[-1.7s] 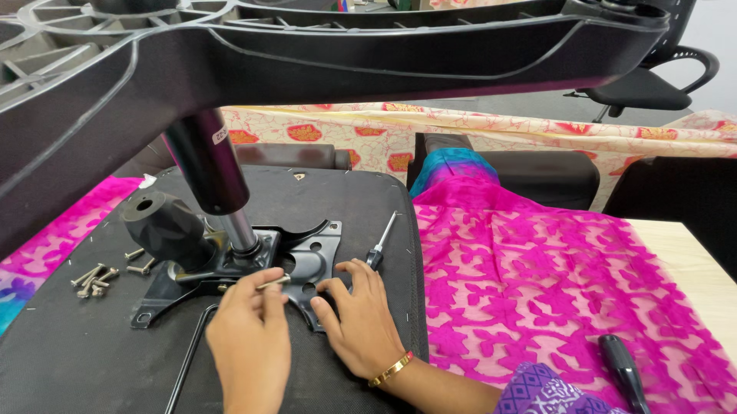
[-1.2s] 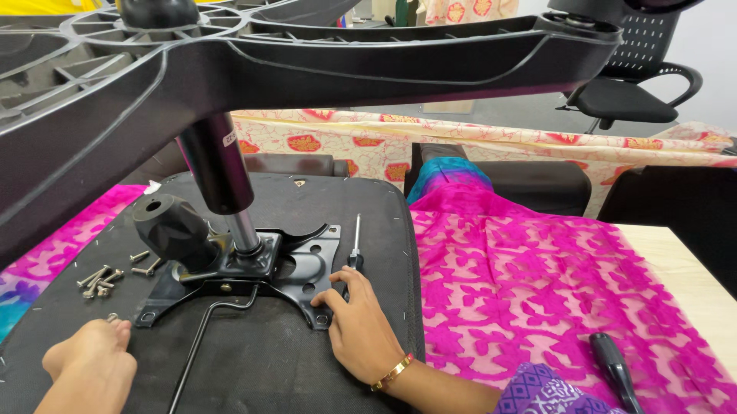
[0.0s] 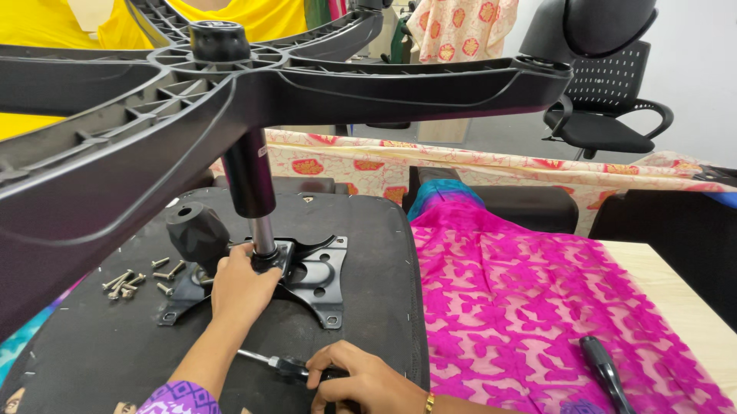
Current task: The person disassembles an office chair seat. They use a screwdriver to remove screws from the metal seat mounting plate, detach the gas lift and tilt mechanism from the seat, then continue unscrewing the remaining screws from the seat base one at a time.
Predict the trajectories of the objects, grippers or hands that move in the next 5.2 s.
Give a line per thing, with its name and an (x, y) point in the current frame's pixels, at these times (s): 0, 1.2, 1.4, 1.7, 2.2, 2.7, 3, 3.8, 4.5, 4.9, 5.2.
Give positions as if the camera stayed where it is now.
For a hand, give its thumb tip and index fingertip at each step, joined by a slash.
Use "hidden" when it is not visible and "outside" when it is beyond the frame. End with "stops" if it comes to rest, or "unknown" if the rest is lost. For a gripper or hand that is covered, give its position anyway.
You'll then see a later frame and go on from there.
black wheeled chair base with gas lift and tilt mechanism: (248, 170) (223, 188) (214, 193) (182, 196) (304, 187) (596, 241) (642, 264) (628, 258) (525, 307) stops
black-handled screwdriver: (294, 369) (292, 362) (292, 362) (292, 362) (292, 362) (292, 362) (292, 362) (292, 362) (292, 362) (284, 364) (282, 355)
black padded chair seat: (236, 320) (236, 320) (236, 320) (236, 320) (236, 320) (236, 320) (236, 320) (236, 320) (236, 320) (236, 320) (257, 320)
left hand: (274, 272)/(249, 245) (239, 323)/(237, 310) (239, 322)/(236, 307) (236, 325)/(237, 310) (311, 308)/(315, 290) (462, 324)/(485, 309) (498, 330)/(514, 318) (455, 316)/(463, 304) (194, 342)/(159, 315) (136, 361)/(79, 346) (100, 361)/(40, 406)
right hand: (334, 412)/(325, 410) (232, 146)/(248, 143) (213, 142)/(252, 129) (208, 143)/(254, 117) (344, 136)/(388, 100) (609, 192)/(710, 179) (647, 223)/(729, 214) (569, 258)/(686, 276) (271, 381)/(282, 324) (273, 369)/(277, 331) (274, 360)/(272, 330)

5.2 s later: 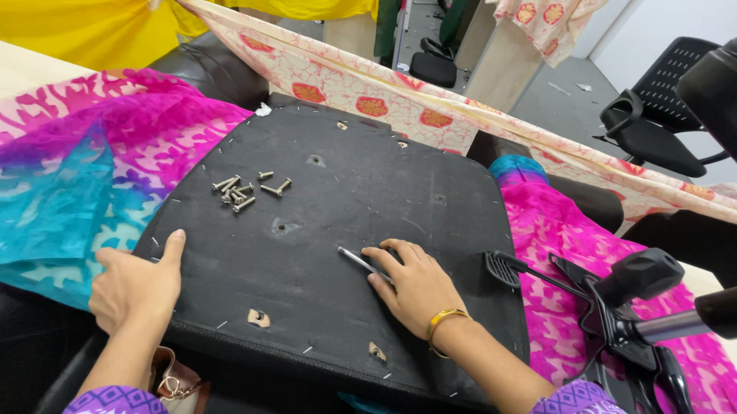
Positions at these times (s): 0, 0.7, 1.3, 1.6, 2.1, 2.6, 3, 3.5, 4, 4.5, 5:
black-handled screwdriver: (381, 275) (390, 250) (407, 257) (407, 256) (415, 255) (455, 289) (498, 260) (512, 258) (501, 265) (495, 290) (492, 298)
bunch of silver screws: (236, 190) (236, 190) (309, 173) (314, 183) (313, 192) (312, 210) stops
left hand: (183, 232)/(118, 259) (235, 219)/(176, 189) (328, 191)/(319, 161) (317, 189)/(313, 177) (305, 187)/(308, 180) (284, 174)/(276, 166) (276, 181)/(268, 178) (294, 178)/(299, 177) (416, 365)/(427, 326) (403, 367)/(407, 281) (408, 367)/(418, 301)
right hand: (370, 278)/(367, 249) (386, 259)/(377, 234) (390, 257)/(383, 232) (391, 255)/(382, 232) (410, 280)/(402, 241) (483, 332)/(476, 289) (541, 267)/(548, 244) (552, 239)/(573, 194) (538, 251)/(563, 197) (533, 276)/(557, 211) (522, 289)/(547, 219)

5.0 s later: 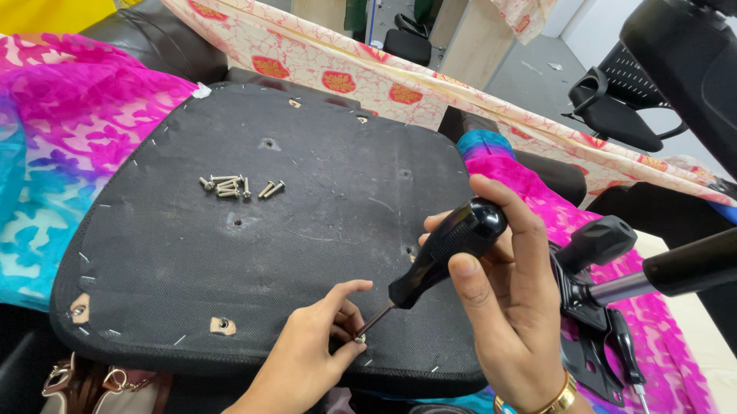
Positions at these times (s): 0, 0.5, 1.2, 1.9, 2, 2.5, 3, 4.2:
black-handled screwdriver: (428, 268) (427, 271) (415, 282) (413, 277) (413, 291) (410, 292) (415, 284) (401, 282)
left hand: (365, 347)/(375, 280) (364, 352)/(370, 340) (368, 356)/(366, 340) (372, 339)/(348, 339) (373, 342)/(354, 342) (376, 345)/(369, 340) (375, 344)/(367, 341) (373, 346)/(374, 337)
right hand: (457, 256)/(483, 184) (455, 255)/(482, 180) (406, 266)/(454, 201) (419, 243)/(437, 199) (407, 251)/(439, 214) (423, 269)/(433, 221) (442, 268)/(424, 217) (392, 229)/(434, 207)

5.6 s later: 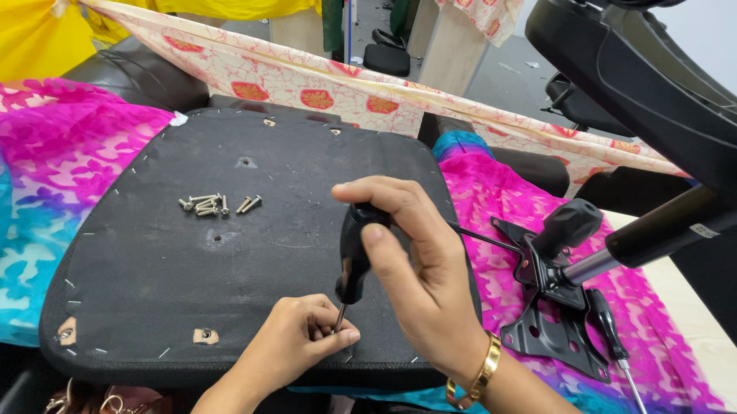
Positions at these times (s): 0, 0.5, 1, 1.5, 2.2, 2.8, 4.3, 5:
black-handled screwdriver: (354, 267) (351, 280) (370, 275) (382, 277) (379, 269) (340, 278) (352, 288) (346, 287)
silver screw: (335, 331) (339, 340) (336, 330) (336, 335) (325, 336) (341, 342) stops
left hand: (356, 336)/(344, 335) (353, 351)/(352, 340) (350, 342)/(347, 337) (352, 345)/(342, 345) (343, 359)/(324, 343) (354, 352)/(341, 353) (349, 351)/(354, 340) (354, 352)/(349, 349)
right hand: (368, 237)/(350, 198) (362, 247)/(339, 204) (340, 241)/(347, 208) (349, 244)/(353, 211) (368, 215)/(382, 184) (375, 221)/(351, 191) (403, 262)/(409, 216) (370, 250)/(393, 215)

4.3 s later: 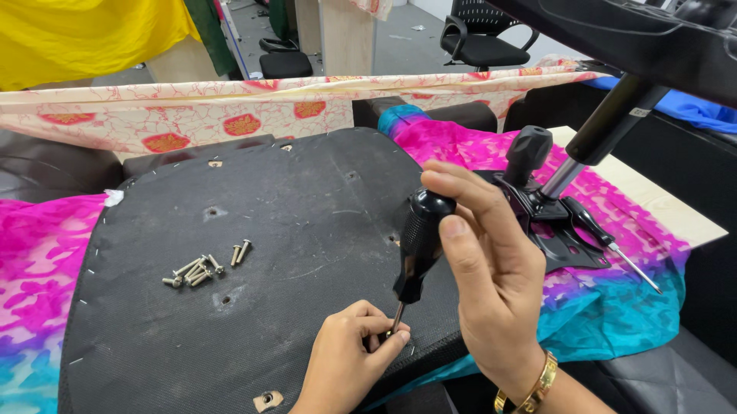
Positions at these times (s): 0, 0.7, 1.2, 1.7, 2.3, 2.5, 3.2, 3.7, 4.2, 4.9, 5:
right hand: (452, 223)/(437, 182) (417, 226)/(425, 187) (428, 217)/(430, 185) (419, 222)/(428, 185) (429, 225)/(435, 174) (448, 221)/(441, 178) (424, 231)/(432, 183) (457, 222)/(434, 185) (448, 224)/(427, 183) (421, 215)/(432, 179) (421, 215)/(436, 180)

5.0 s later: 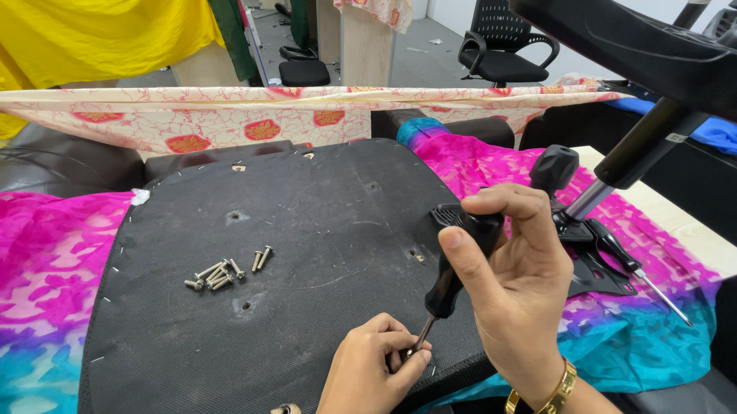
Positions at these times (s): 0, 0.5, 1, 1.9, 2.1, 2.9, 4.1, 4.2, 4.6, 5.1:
black-handled screwdriver: (447, 285) (438, 289) (434, 286) (436, 292) (441, 291) (430, 290) (432, 286) (437, 289) (431, 287) (431, 287)
right hand: (454, 232)/(470, 197) (452, 239)/(454, 204) (438, 245)/(461, 196) (450, 251)/(481, 191) (468, 242)/(463, 200) (439, 249)/(460, 198) (457, 229)/(450, 200) (444, 227)/(452, 204) (457, 232)/(450, 197) (458, 236)/(450, 200)

